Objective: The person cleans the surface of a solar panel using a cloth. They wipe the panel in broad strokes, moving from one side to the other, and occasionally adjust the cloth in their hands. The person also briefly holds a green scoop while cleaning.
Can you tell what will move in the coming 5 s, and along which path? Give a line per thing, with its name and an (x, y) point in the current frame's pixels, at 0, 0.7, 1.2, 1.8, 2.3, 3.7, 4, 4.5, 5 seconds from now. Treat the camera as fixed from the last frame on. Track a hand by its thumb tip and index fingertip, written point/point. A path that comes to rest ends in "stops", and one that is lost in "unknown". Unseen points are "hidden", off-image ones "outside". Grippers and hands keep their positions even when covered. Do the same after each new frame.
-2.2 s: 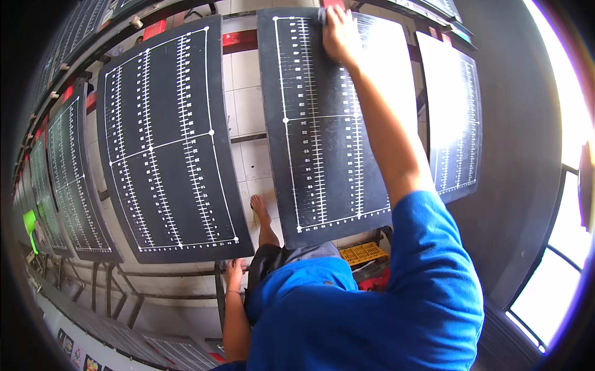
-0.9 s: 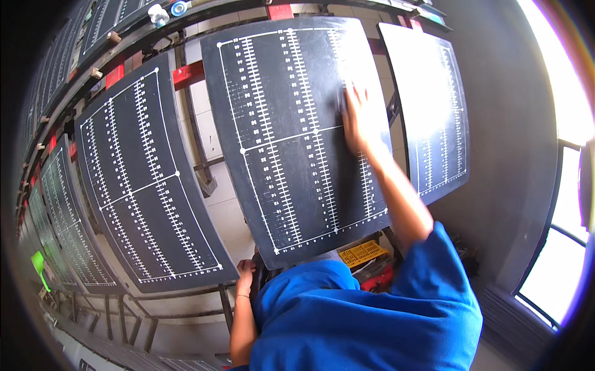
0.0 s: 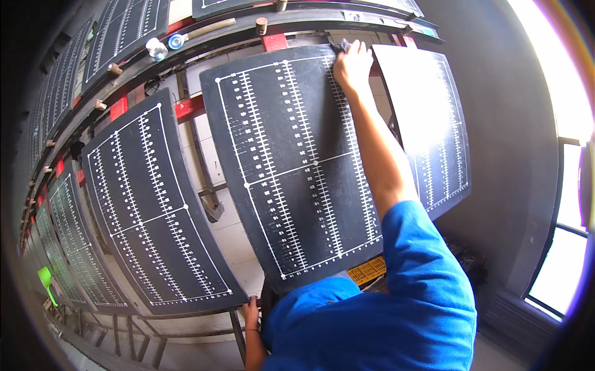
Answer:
dark grey wiping cloth: (342, 48) (320, 60) (319, 74) (195, 76) (233, 55) (308, 258) (344, 265) (305, 288) (312, 252)
left hand: (253, 296)/(257, 296) (248, 302)/(252, 300) (253, 313)/(258, 311) (236, 295)/(238, 294) (247, 303)/(251, 302) (193, 290)/(196, 289) (202, 292)/(206, 291) stops
right hand: (340, 58)/(351, 49) (323, 61)/(322, 56) (316, 83)/(317, 68) (200, 86)/(191, 78) (239, 69)/(232, 53) (303, 259)/(298, 253) (352, 256)/(355, 245) (311, 279)/(303, 270) (312, 258)/(319, 239)

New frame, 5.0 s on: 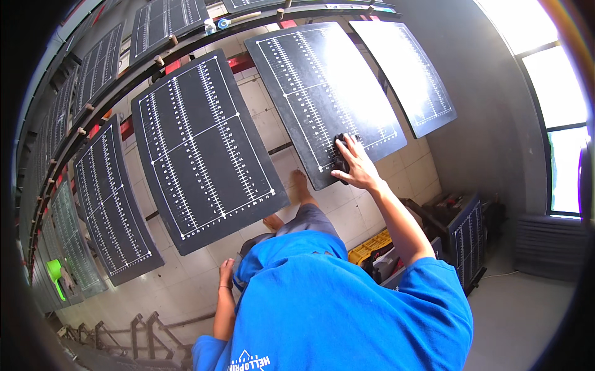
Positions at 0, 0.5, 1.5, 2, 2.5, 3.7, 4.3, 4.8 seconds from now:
dark grey wiping cloth: (342, 154) (381, 147) (391, 149) (299, 153) (288, 146) (314, 202) (377, 126) (358, 154)
left hand: (230, 257)/(234, 259) (235, 264)/(240, 265) (284, 250)/(285, 259) (286, 246)/(280, 259) (249, 253)/(259, 262) (324, 217)/(307, 197) (379, 261)/(384, 228) (299, 229)/(299, 218)
right hand: (342, 161)/(346, 138) (375, 149)/(382, 137) (387, 146)/(392, 135) (311, 167)/(304, 155) (301, 164)/(295, 148) (315, 191)/(292, 187) (390, 119)/(377, 116) (359, 165)/(360, 148)

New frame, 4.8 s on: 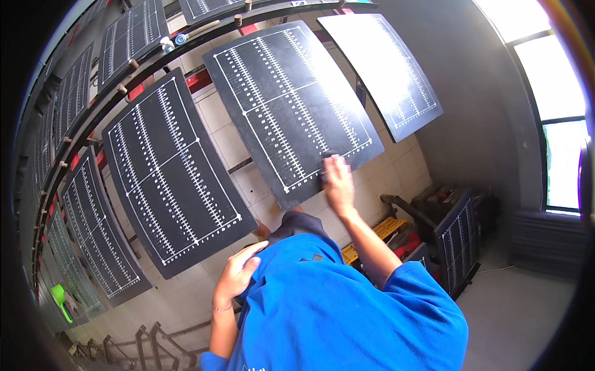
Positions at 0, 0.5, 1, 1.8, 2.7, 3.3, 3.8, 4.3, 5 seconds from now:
dark grey wiping cloth: (328, 165) (339, 80) (281, 28) (241, 55) (253, 52) (208, 65) (263, 38) (281, 179) (293, 216)
left hand: (261, 259)/(264, 245) (238, 283)/(246, 285) (250, 301)/(259, 303) (257, 311)/(263, 311) (263, 297)/(268, 296) (259, 294)/(263, 293) (267, 299)/(273, 298) (221, 297)/(228, 295) (196, 273)/(201, 272)
right hand: (331, 177)/(330, 159) (332, 79)/(344, 68) (273, 36)/(281, 26) (245, 65)/(236, 54) (264, 54)/(261, 47) (217, 73)/(209, 66) (264, 43)/(260, 36) (285, 196)/(275, 189) (286, 213)/(294, 208)

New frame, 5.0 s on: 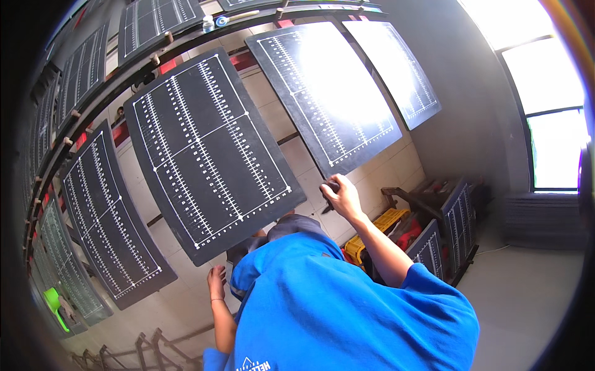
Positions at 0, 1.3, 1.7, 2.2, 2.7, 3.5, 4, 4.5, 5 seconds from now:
dark grey wiping cloth: (330, 190) (321, 184) (195, 236) (203, 207) (133, 107) (140, 85) (176, 129) (240, 219) (186, 89)
left hand: (216, 266)/(220, 266) (203, 285)/(208, 284) (182, 302)/(188, 302) (208, 320)/(214, 319) (232, 326)/(235, 322) (213, 314)/(220, 312) (211, 290)/(216, 290) (206, 276)/(210, 277) (207, 258)/(213, 261)
right hand: (324, 187)/(330, 183) (314, 189)/(320, 172) (192, 263)/(184, 243) (206, 227)/(198, 208) (136, 122)/(134, 104) (142, 99)/(141, 84) (179, 149)/(170, 132) (237, 232)/(227, 210) (182, 109)/(185, 91)

